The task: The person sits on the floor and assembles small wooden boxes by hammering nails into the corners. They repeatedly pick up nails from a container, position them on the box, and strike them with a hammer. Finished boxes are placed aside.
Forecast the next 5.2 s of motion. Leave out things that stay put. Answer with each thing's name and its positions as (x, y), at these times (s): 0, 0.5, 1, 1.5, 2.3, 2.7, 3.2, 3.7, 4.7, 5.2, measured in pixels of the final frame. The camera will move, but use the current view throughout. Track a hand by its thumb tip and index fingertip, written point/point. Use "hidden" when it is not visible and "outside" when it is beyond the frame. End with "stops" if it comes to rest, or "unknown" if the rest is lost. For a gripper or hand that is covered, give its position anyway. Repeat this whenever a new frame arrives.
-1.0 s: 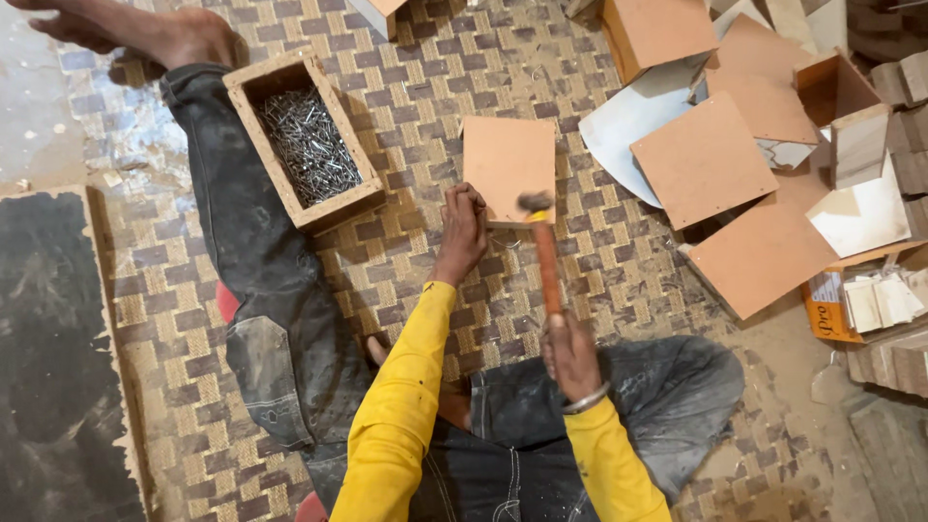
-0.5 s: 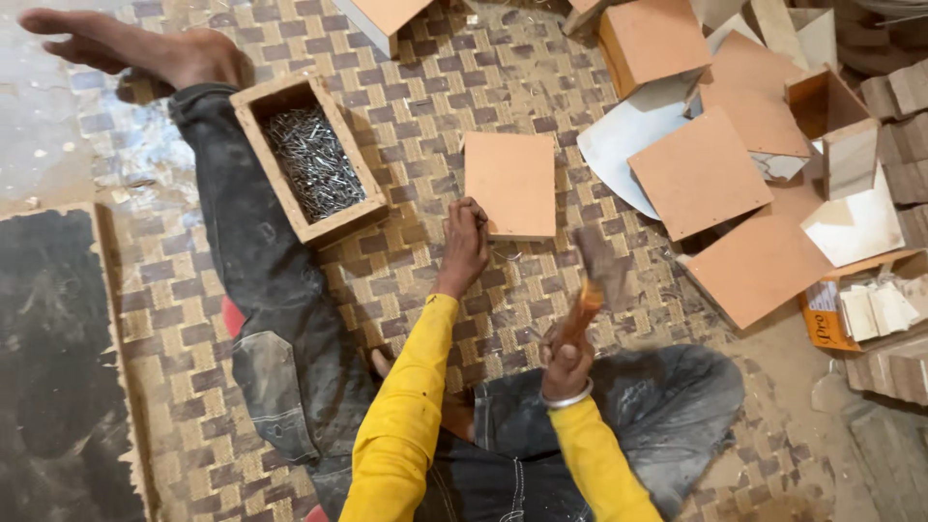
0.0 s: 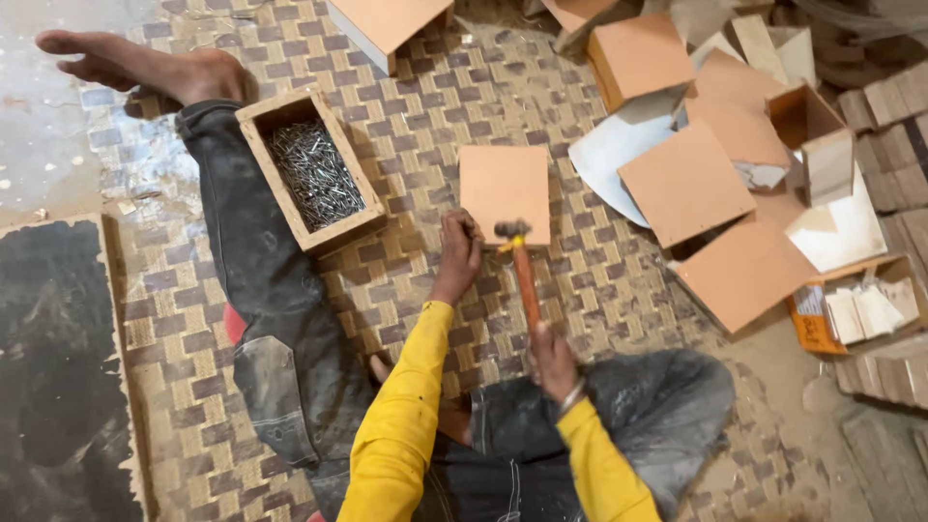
hammer with orange wooden handle: (526, 284) (588, 295) (586, 286) (586, 286) (571, 294) (575, 314) (533, 284) (529, 268) (553, 260) (548, 267)
small wooden box with peach top: (505, 194) (503, 197) (503, 239) (490, 209) (495, 189) (490, 189) (491, 189) (494, 190) (503, 191) (505, 191)
left hand: (476, 238)/(469, 226) (472, 211)/(472, 205) (494, 133)/(503, 131) (327, 185)/(329, 189) (487, 229)/(487, 223) (486, 229)/(487, 225) (487, 230)/(487, 225) (489, 232)/(491, 226) (467, 229)/(474, 211) (474, 225)/(474, 216)
right hand: (545, 327)/(531, 345) (568, 333)/(596, 306) (523, 232)/(546, 225) (525, 211)/(543, 213) (541, 307)/(582, 295) (564, 320)/(552, 316) (524, 315)/(526, 322) (527, 301)/(530, 302) (548, 301)/(555, 296) (549, 294)/(559, 277)

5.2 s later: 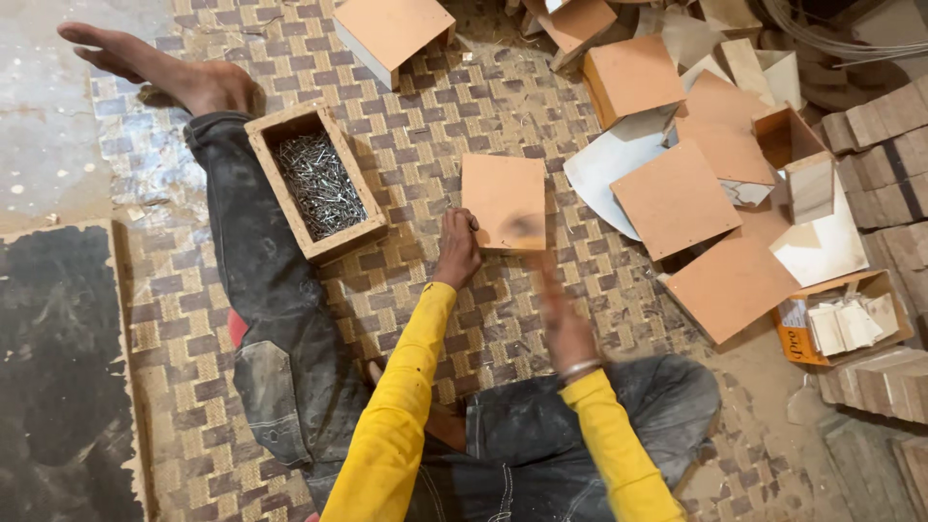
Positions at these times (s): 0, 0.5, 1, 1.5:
left hand: (472, 235)/(472, 225) (463, 237)/(468, 222) (462, 231)/(465, 217) (462, 205)/(459, 204)
right hand: (546, 302)/(556, 286) (543, 301)/(546, 305) (542, 304)/(552, 294) (543, 316)/(551, 312)

